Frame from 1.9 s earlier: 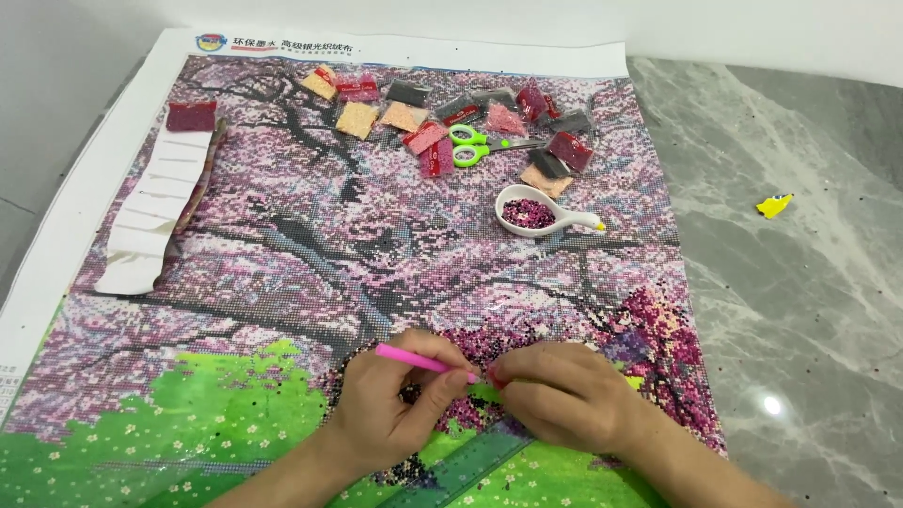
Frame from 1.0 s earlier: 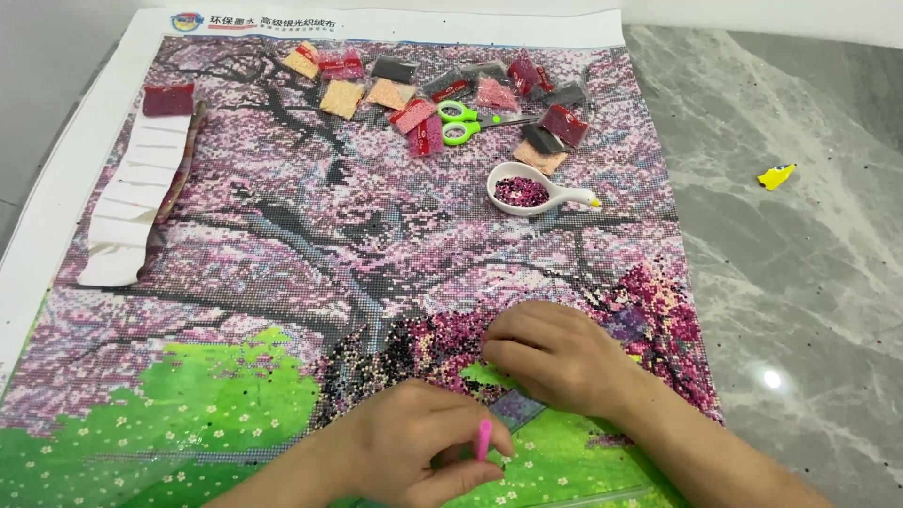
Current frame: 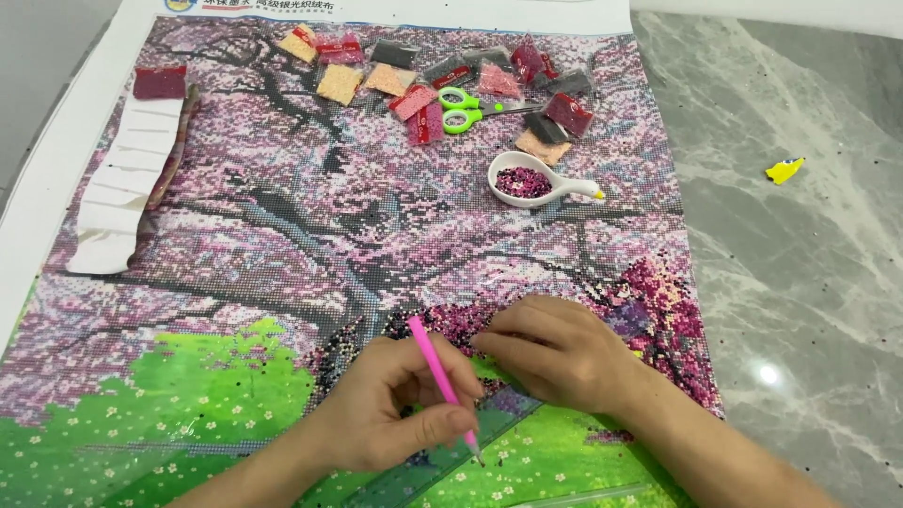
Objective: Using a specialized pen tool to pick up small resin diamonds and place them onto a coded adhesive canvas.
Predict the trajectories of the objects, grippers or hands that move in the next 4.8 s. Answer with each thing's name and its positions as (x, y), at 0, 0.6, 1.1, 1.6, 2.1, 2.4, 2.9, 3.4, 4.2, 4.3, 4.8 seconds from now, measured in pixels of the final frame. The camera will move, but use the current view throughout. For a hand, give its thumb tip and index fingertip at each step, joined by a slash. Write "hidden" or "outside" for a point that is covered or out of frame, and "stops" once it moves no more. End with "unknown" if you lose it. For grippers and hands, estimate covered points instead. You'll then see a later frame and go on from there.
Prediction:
pink diamond painting pen: (443, 384) (427, 393) (406, 328) (412, 335) (408, 332) (405, 341) (398, 329) (463, 422) (454, 407) (451, 399) (466, 423)
left hand: (471, 417)/(475, 398) (460, 422)/(449, 408) (446, 339)/(438, 334) (455, 346)/(449, 344) (451, 342)/(445, 343) (452, 349)/(446, 349) (442, 336)/(437, 328) (485, 455)/(501, 428) (486, 445)/(493, 419) (484, 439)/(490, 416) (485, 449)/(498, 432)
right hand: (489, 358)/(476, 340) (490, 347)/(474, 336) (494, 365)/(487, 343) (485, 369)/(485, 350) (486, 367)/(486, 349) (491, 363)/(491, 345) (508, 333)/(491, 325) (505, 328)/(483, 319) stops

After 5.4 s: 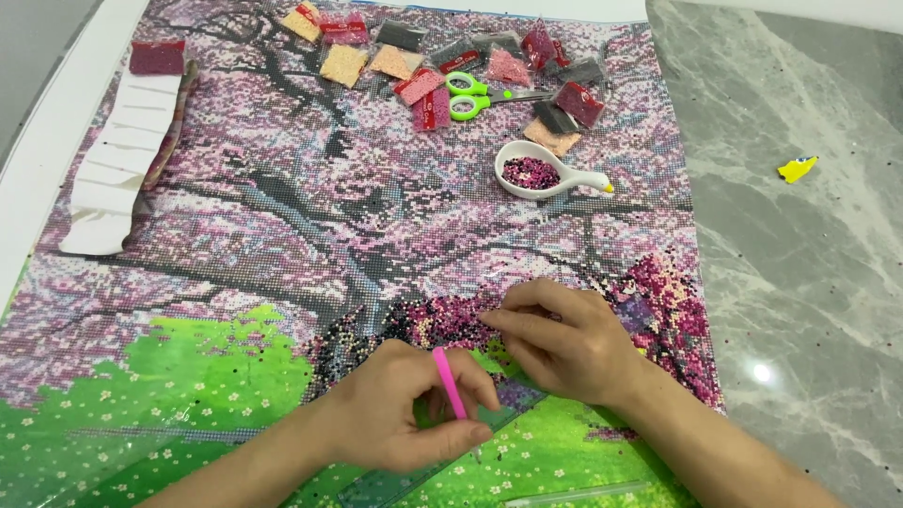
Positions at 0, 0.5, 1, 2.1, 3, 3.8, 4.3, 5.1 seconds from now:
pink diamond painting pen: (451, 388) (376, 292) (395, 300) (423, 332) (433, 337) (443, 353) (445, 354) (430, 331)
left hand: (488, 436)/(492, 410) (414, 297)/(413, 291) (437, 315)/(435, 306) (457, 359)/(455, 351) (472, 367)/(465, 361) (476, 382)/(476, 368) (477, 382)/(479, 368) (467, 350)/(467, 349)
right hand: (508, 325)/(485, 315) (503, 323)/(486, 325) (509, 330)/(485, 337) (482, 359)/(482, 356) (487, 361)/(486, 358) (498, 370)/(509, 377) (492, 384)/(502, 388) (493, 380)/(495, 385)

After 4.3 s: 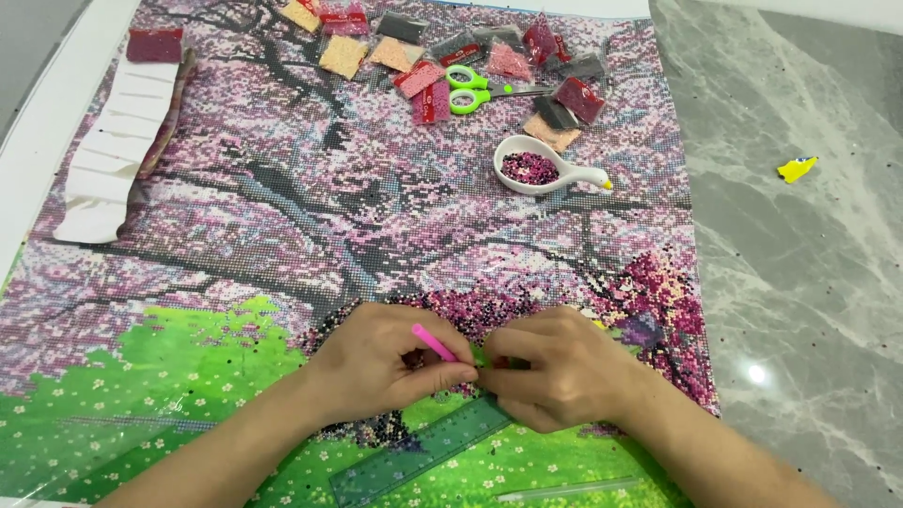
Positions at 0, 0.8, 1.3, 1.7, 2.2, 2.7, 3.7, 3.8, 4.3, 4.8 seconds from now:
pink diamond painting pen: (440, 349) (425, 325) (418, 313) (419, 313) (417, 310) (418, 313) (429, 321) (430, 323) (435, 355) (472, 458)
small red wax piece: hidden hidden hidden hidden hidden (478, 358) (482, 331) (481, 331) (482, 326) (483, 322)
left hand: (472, 377)/(474, 363) (462, 345)/(463, 344) (455, 331)/(456, 335) (455, 332)/(456, 337) (455, 330)/(456, 335) (457, 334)/(460, 337) (463, 343)/(463, 353) (463, 346)/(463, 353) (478, 389)/(479, 383) (493, 505)/(475, 494)
right hand: (487, 379)/(497, 383) (488, 375)/(490, 381) (486, 377)/(481, 379) (481, 377)/(483, 380) (492, 374)/(480, 372) (483, 365)/(491, 363) (496, 332)/(503, 351) (495, 334)/(497, 355) (484, 339)/(489, 330) (485, 334)/(488, 332)

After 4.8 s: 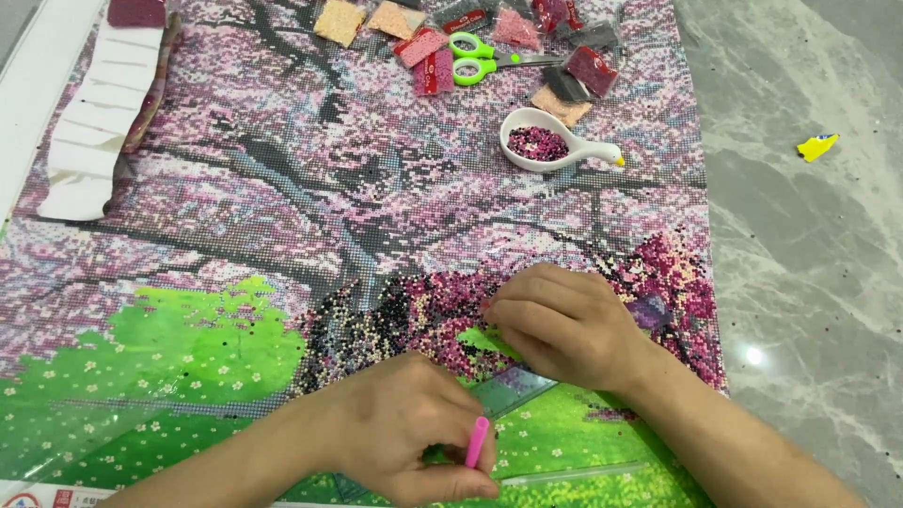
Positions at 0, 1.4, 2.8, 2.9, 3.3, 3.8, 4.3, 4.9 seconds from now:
pink diamond painting pen: (476, 444) (451, 389) (448, 333) (448, 334) (448, 333) (425, 316) (418, 312) (417, 317)
left hand: (497, 493)/(479, 481) (490, 441)/(482, 434) (483, 358)/(474, 345) (483, 357)/(474, 344) (482, 355)/(473, 345) (466, 321)/(466, 332) stops
right hand: (490, 318)/(493, 315) (488, 323)/(489, 317) (493, 355)/(505, 365) (493, 358)/(502, 365) (491, 359)/(506, 367) (488, 360)/(488, 368) (491, 359)/(483, 366) (479, 361)/(494, 368)

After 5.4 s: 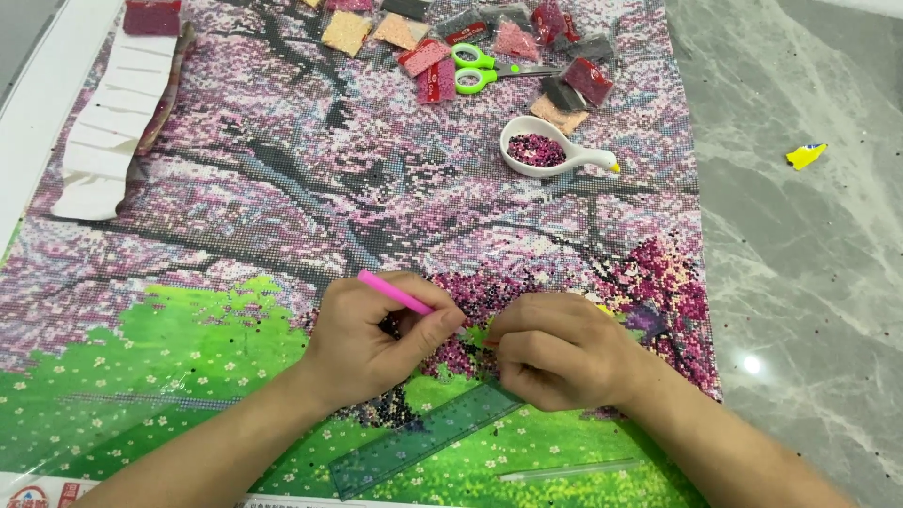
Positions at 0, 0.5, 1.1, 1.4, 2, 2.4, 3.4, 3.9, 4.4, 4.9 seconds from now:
small red wax piece: (490, 343) (478, 349) (479, 344) (479, 344) (474, 346) (478, 342) (475, 347) stops
left hand: (457, 308)/(460, 321) (460, 312)/(465, 325) (463, 318)/(469, 330) (458, 310)/(463, 325) (449, 314)/(452, 323) (464, 337)/(467, 336) (451, 313)/(454, 321) (453, 313)/(458, 323) (447, 305)/(453, 316) (453, 305)/(460, 322)
right hand: (499, 346)/(494, 364) (484, 352)/(498, 373) (486, 350)/(499, 368) (486, 350)/(495, 367) (502, 372)/(508, 369) (489, 365)/(505, 364) (504, 374)/(515, 372) (504, 374)/(510, 368) (508, 375)/(506, 367) (518, 378)/(509, 369)

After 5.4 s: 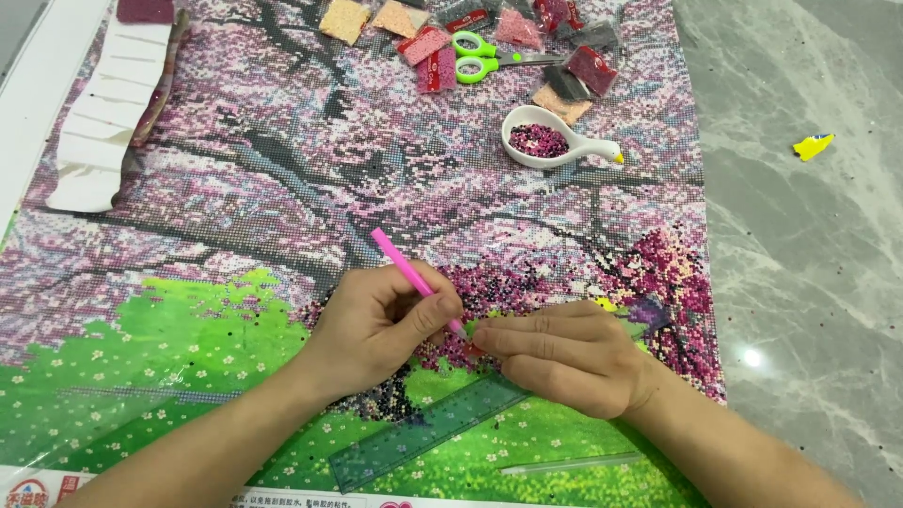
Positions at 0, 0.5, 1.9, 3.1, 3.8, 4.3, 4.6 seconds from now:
pink diamond painting pen: (419, 284) (420, 285) (412, 279) (415, 281) (427, 293) (429, 300) (439, 309)
small red wax piece: (474, 347) (474, 350) (477, 341) (478, 340) (477, 340) (479, 315) (488, 309)
left hand: (457, 300)/(460, 325) (459, 304)/(459, 330) (448, 289)/(459, 309) (449, 289)/(459, 309) (462, 313)/(469, 327) (469, 321)/(473, 339) (478, 327)/(474, 340)
right hand: (513, 371)/(512, 364) (511, 375)/(508, 367) (499, 354)/(499, 364) (501, 352)/(498, 366) (497, 350)/(498, 364) (488, 325)/(491, 341) (498, 318)/(490, 342)

